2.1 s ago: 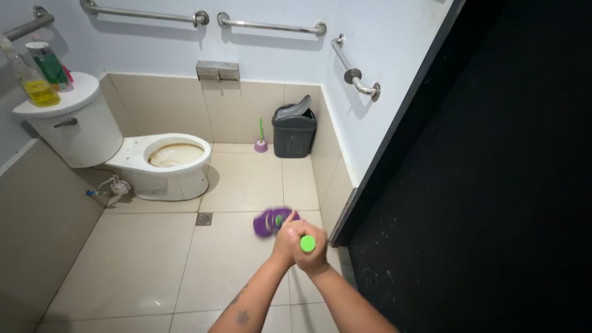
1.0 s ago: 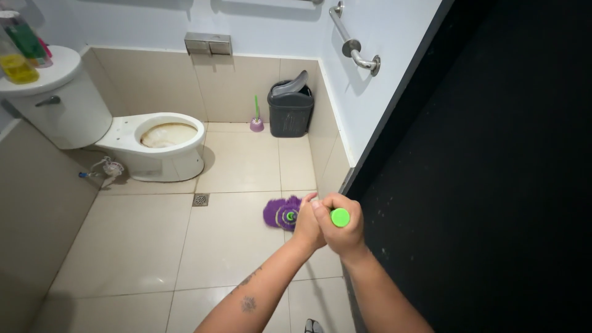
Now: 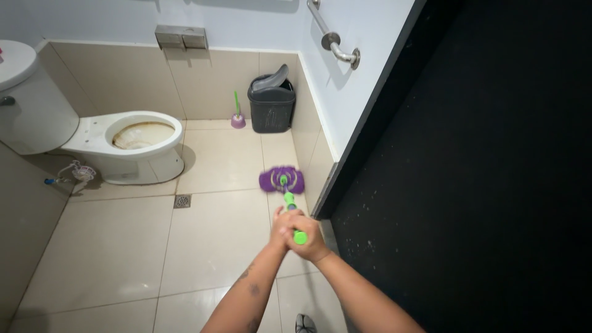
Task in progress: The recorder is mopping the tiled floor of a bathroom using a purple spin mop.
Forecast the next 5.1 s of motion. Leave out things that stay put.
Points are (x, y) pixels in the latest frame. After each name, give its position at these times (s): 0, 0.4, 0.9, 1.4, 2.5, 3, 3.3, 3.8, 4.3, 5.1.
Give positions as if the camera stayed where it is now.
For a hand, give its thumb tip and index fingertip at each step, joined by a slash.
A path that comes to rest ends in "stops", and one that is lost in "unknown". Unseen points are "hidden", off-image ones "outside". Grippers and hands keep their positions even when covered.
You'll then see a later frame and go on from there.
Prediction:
purple mop with green handle: (285, 187) (268, 212) (256, 209) (245, 202) (202, 210) (181, 233) (179, 225) (167, 225) (180, 238) (207, 204)
left hand: (305, 226)/(304, 224) (327, 231)/(328, 224) (301, 219)/(304, 211) (278, 229)/(274, 225) (239, 240)/(235, 244) (244, 241)/(238, 244) (241, 241)/(237, 241) (217, 251)/(211, 257) (223, 242)/(220, 242) (248, 244)/(246, 242)
right hand: (287, 227)/(290, 227) (333, 227)/(321, 237) (293, 212)/(290, 227) (247, 231)/(253, 233) (210, 264)/(217, 263) (216, 253)/(224, 258) (212, 247)/(217, 251) (180, 278)/(189, 280) (176, 261)/(190, 265) (222, 256)/(229, 259)

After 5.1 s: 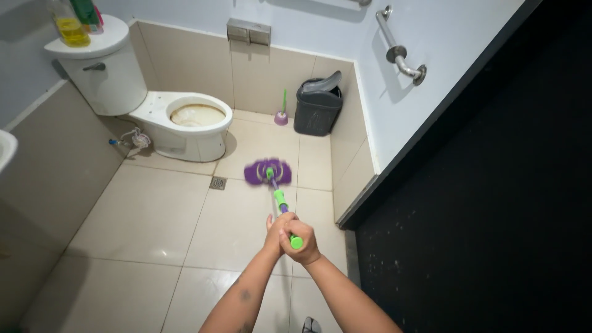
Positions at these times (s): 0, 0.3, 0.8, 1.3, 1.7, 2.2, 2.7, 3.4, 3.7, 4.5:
purple mop with green handle: (273, 181) (277, 198) (283, 183) (295, 186) (300, 199) (327, 187) (338, 182) (353, 188) (338, 209) (320, 195)
left hand: (299, 227)/(298, 225) (327, 215)/(324, 206) (310, 210)/(307, 194) (313, 202)/(311, 202) (345, 202)/(339, 196) (359, 212)/(361, 205) (360, 221)/(361, 212) (365, 218)/(364, 220) (386, 230)/(386, 223) (351, 223)/(352, 217)
right hand: (283, 230)/(288, 234) (303, 204)/(307, 211) (294, 198)/(298, 207) (293, 200)/(301, 209) (334, 197)/(332, 200) (362, 201)/(353, 214) (363, 216)/(357, 223) (349, 212)/(356, 219) (372, 223)/(376, 231) (338, 219)/(342, 224)

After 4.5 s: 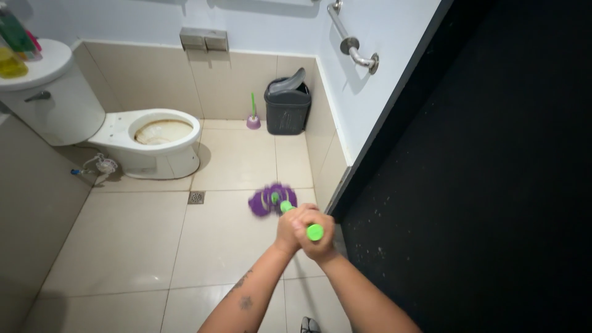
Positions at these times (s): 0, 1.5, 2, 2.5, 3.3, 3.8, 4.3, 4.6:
purple mop with green handle: (278, 201) (212, 209) (189, 205) (173, 221) (208, 199) (224, 204) (231, 224) (252, 186)
left hand: (316, 223)/(316, 216) (250, 216)/(249, 212) (232, 231)/(230, 226) (223, 241)/(220, 238) (252, 228)/(250, 222) (262, 229)/(260, 227) (277, 223)/(273, 223) (277, 240)/(275, 231)
right hand: (296, 223)/(301, 227) (235, 213)/(234, 226) (211, 240)/(213, 251) (196, 250)/(205, 256) (231, 227)/(236, 232) (234, 232)/(242, 238) (241, 228)/(252, 236) (254, 239)/(259, 245)

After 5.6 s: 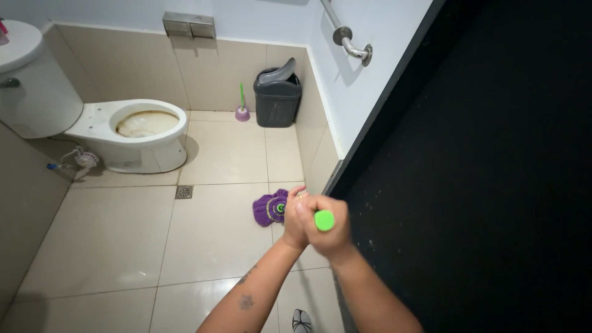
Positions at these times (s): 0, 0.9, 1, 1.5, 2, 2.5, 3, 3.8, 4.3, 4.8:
purple mop with green handle: (280, 208) (302, 193) (306, 179) (298, 197) (287, 209) (285, 190) (277, 195) (284, 179) (298, 192) (286, 210)
left hand: (323, 210)/(319, 209) (332, 223)/(329, 220) (321, 227)/(323, 214) (348, 225)/(346, 218) (344, 222)/(342, 216) (324, 233)/(328, 227) (330, 227)/(330, 219) (313, 225)/(305, 226) (329, 224)/(328, 222) (338, 247)/(334, 241)
right hand: (299, 205)/(305, 214) (330, 227)/(324, 237) (323, 223)/(320, 232) (328, 229)/(339, 228) (331, 224)/(345, 230) (307, 236)/(313, 243) (309, 235)/(316, 239) (293, 233)/(300, 238) (310, 229)/(320, 234) (321, 249)/(331, 254)

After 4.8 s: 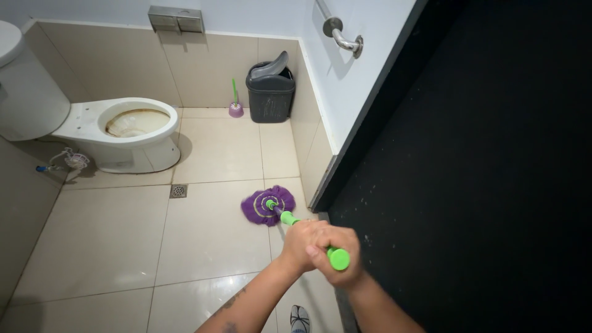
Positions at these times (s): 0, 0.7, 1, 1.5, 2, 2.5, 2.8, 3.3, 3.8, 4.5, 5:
purple mop with green handle: (276, 209) (252, 205) (241, 174) (225, 187) (207, 217) (173, 241) (183, 192) (149, 239) (157, 244) (181, 233) (203, 188)
left hand: (331, 245)/(327, 239) (308, 233)/(304, 231) (271, 220)/(270, 208) (264, 224)/(265, 215) (260, 241)/(259, 227) (240, 232)/(239, 227) (227, 236)/(227, 229) (220, 244)/(218, 240) (221, 236)/(219, 229) (242, 234)/(240, 226) (234, 228)/(233, 216)
right hand: (311, 249)/(321, 254) (287, 231)/(297, 235) (256, 218)/(262, 219) (243, 223)/(247, 224) (230, 242)/(238, 242) (191, 246)/(207, 251) (191, 251)/(198, 251) (180, 262)/(192, 266) (172, 251)/(186, 254) (184, 259)/(198, 259) (207, 243)/(214, 242)

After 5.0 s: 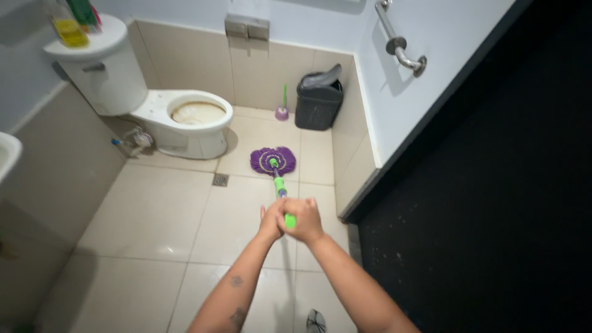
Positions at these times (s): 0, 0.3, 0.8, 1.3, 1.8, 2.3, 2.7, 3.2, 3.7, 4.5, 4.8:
purple mop with green handle: (276, 169) (282, 205) (301, 178) (315, 168) (338, 194) (349, 195) (341, 171) (325, 193) (304, 199) (274, 198) (263, 182)
left hand: (293, 212)/(292, 201) (328, 214)/(324, 214) (335, 209)/(333, 204) (333, 227)/(331, 210) (365, 233)/(366, 227) (379, 229)/(377, 217) (350, 231)/(351, 223) (356, 236)/(357, 232) (341, 234)/(340, 230) (299, 222)/(299, 217) (281, 230)/(279, 217)
right hand: (279, 216)/(285, 216) (304, 215)/(314, 220) (319, 206)/(327, 207) (325, 226)/(330, 224) (360, 226)/(362, 226) (365, 231)/(374, 226) (354, 229)/(349, 234) (350, 240)/(356, 244) (338, 232)/(345, 236) (279, 223)/(289, 224) (261, 234)/(266, 228)

